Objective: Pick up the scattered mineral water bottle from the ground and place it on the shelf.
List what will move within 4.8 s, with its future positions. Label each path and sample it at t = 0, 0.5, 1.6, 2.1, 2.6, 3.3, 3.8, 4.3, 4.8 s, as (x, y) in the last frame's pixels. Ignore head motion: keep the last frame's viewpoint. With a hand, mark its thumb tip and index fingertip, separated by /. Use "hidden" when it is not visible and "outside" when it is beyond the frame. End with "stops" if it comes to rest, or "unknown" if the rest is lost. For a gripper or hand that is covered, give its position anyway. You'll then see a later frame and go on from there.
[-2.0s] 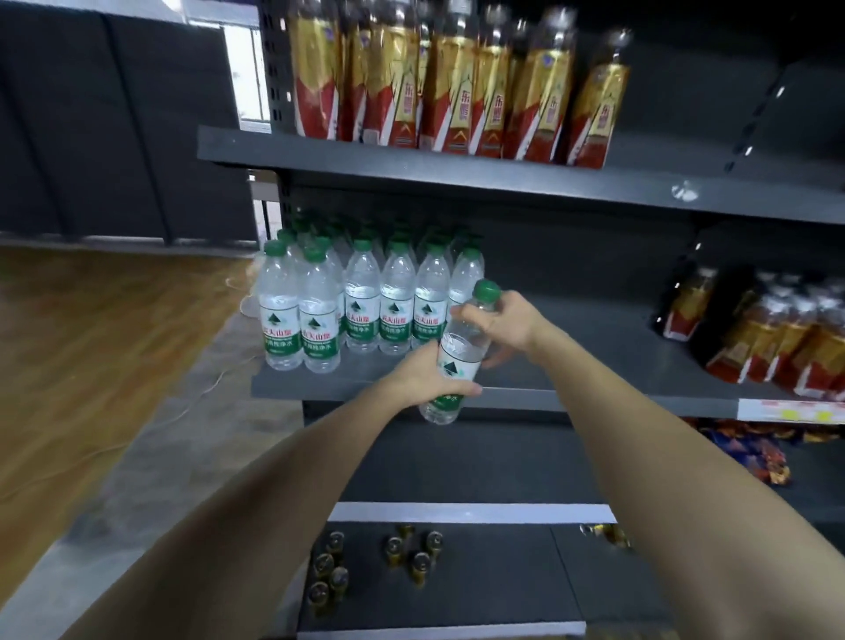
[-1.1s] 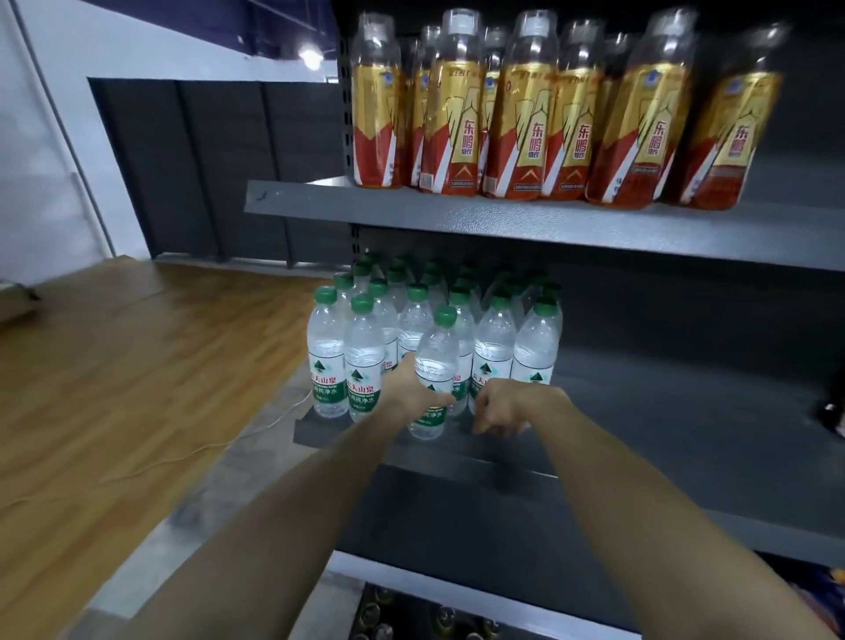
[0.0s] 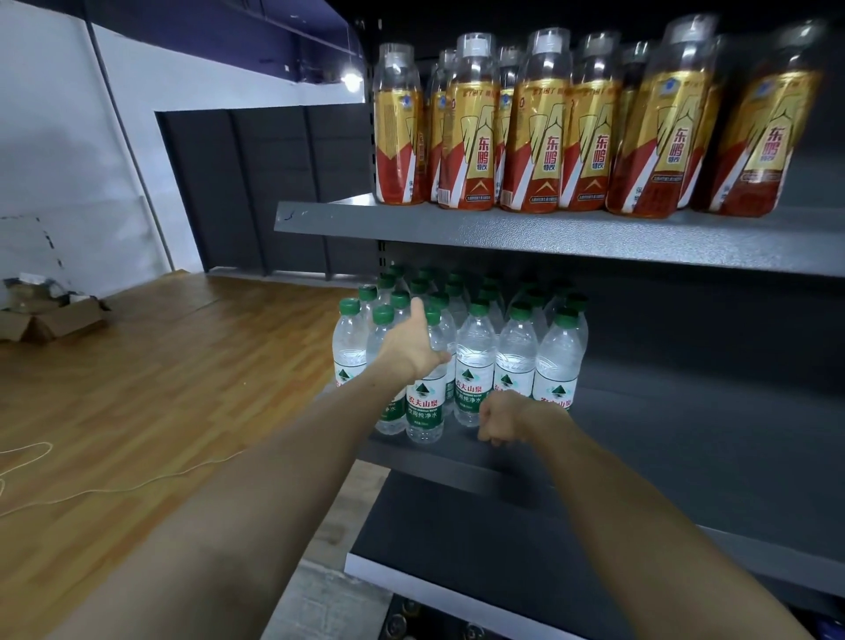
left hand: (448, 355)/(423, 309) (451, 358)/(427, 321) (454, 585)/(459, 579) outside outside outside outside outside outside
right hand: (484, 437)/(489, 437) (476, 422)/(480, 424) outside outside outside outside outside outside outside

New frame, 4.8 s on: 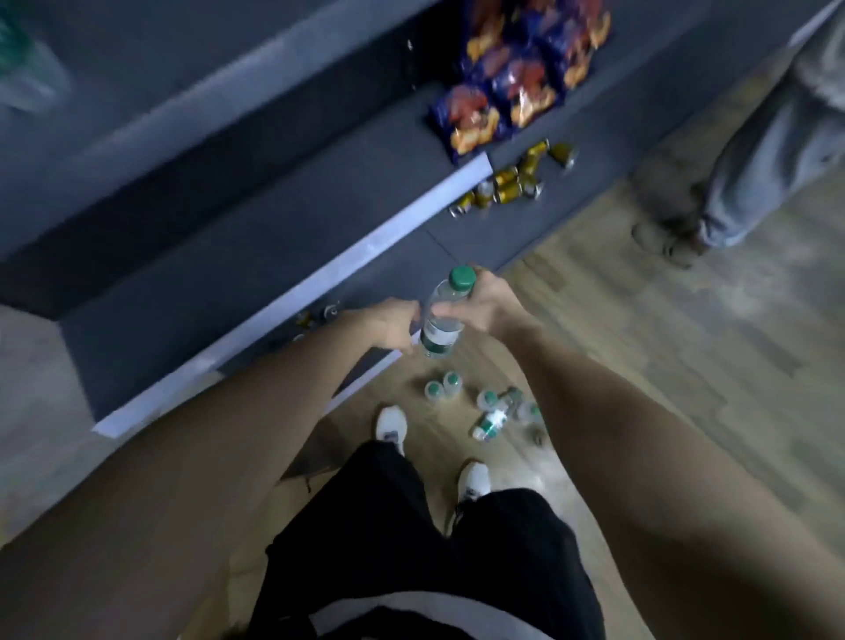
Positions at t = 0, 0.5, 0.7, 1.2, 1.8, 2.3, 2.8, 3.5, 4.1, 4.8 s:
green-capped water bottle: (446, 313) (227, 111) outside outside outside outside outside outside outside outside
left hand: (413, 350)/(416, 324) (272, 209)/(245, 131) (17, 174)/outside outside outside outside outside outside outside (345, 314)/(344, 316)
right hand: (427, 308)/(448, 291) (107, 84)/(158, 50) outside outside outside outside outside outside (75, 272)/(88, 272) (403, 336)/(405, 323)

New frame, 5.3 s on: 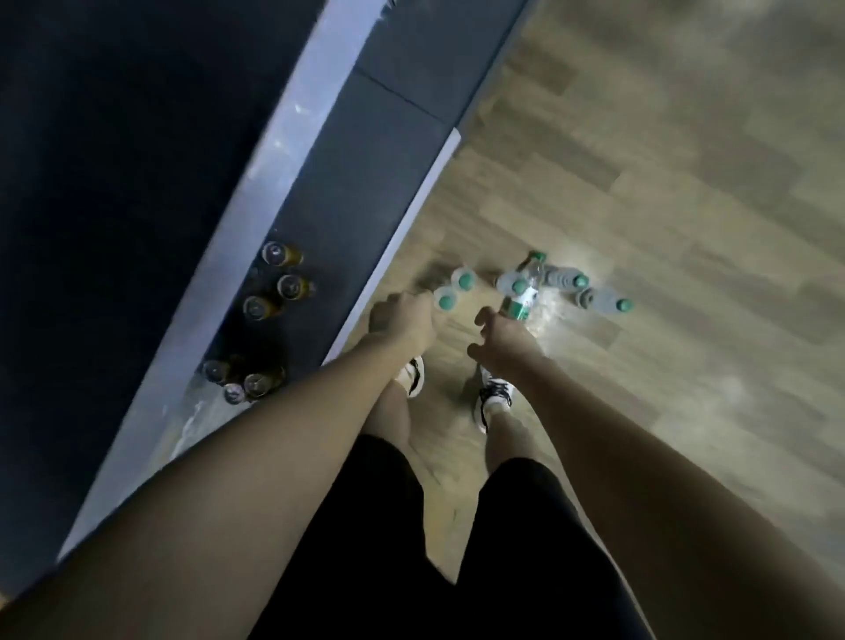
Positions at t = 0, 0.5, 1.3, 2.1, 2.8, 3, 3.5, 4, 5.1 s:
green-capped water bottle: (445, 300) (445, 300) (446, 319) (535, 237) hidden hidden hidden hidden hidden
left hand: (430, 309)/(427, 305) (430, 311)/(430, 305) (420, 323)/(420, 315) (444, 305)/(432, 279) unknown
right hand: (470, 346)/(479, 322) (455, 329)/(465, 305) (434, 331)/(448, 309) (499, 243)/(529, 203) unknown

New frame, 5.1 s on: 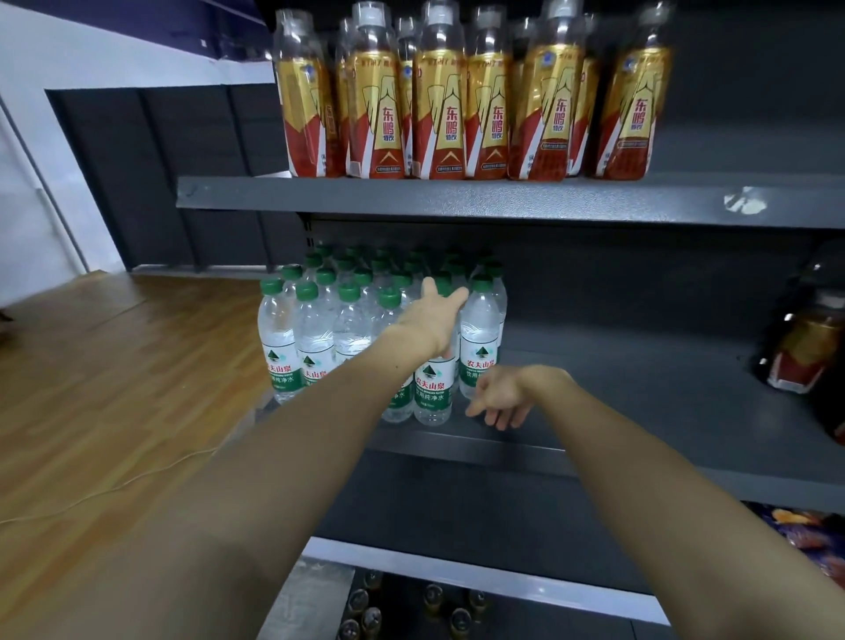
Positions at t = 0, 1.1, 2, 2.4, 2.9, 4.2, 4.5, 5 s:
left hand: (432, 347)/(456, 302) (458, 538)/(458, 535) outside outside outside outside outside outside
right hand: (466, 413)/(479, 410) (498, 604)/(511, 615) outside outside outside outside outside outside

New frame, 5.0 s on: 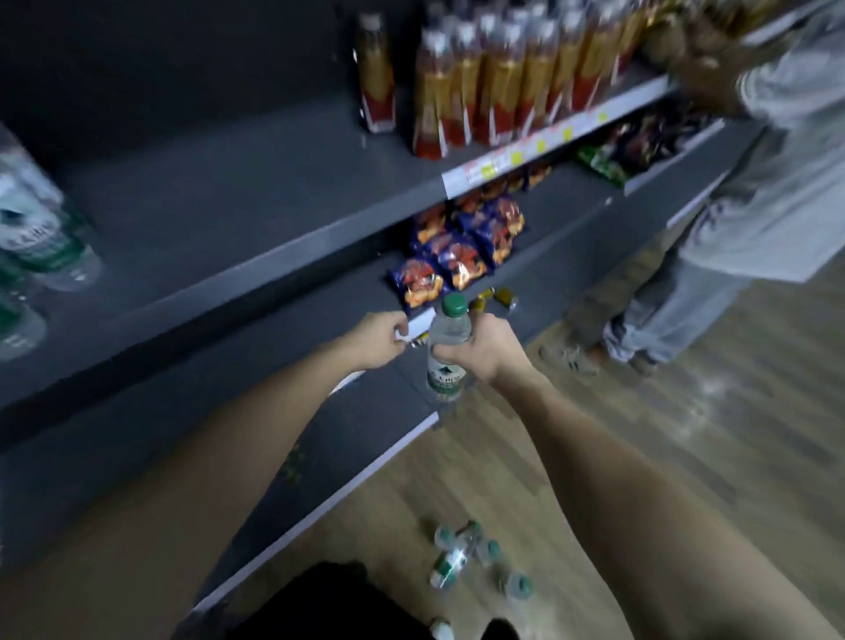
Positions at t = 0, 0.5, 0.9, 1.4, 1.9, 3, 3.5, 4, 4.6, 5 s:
green-capped water bottle: (449, 348) (266, 254) (49, 223) outside outside stops
left hand: (401, 344)/(403, 339) (249, 187)/(248, 192) outside outside outside (7, 217)/(36, 192) (195, 348)/(213, 337) (382, 458)/(382, 454) (452, 514)/(452, 511) (431, 528)/(433, 525)
right hand: (435, 351)/(452, 348) (229, 245)/(267, 236) outside/(26, 179) (36, 221)/(56, 194) (50, 234)/(57, 212) (115, 269)/(121, 251) (250, 372)/(261, 364) (418, 476)/(424, 460) (477, 555)/(489, 545) (454, 552)/(468, 543)

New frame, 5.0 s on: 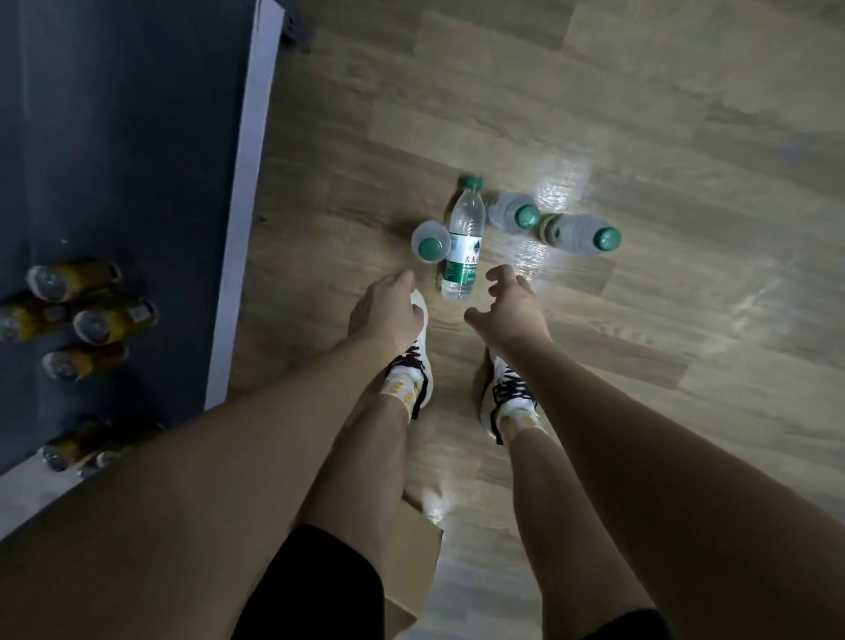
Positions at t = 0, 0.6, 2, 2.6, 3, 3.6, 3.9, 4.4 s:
left hand: (409, 299)/(410, 288) (393, 273)/(394, 262) unknown
right hand: (469, 314)/(487, 277) (419, 264)/(430, 226) unknown

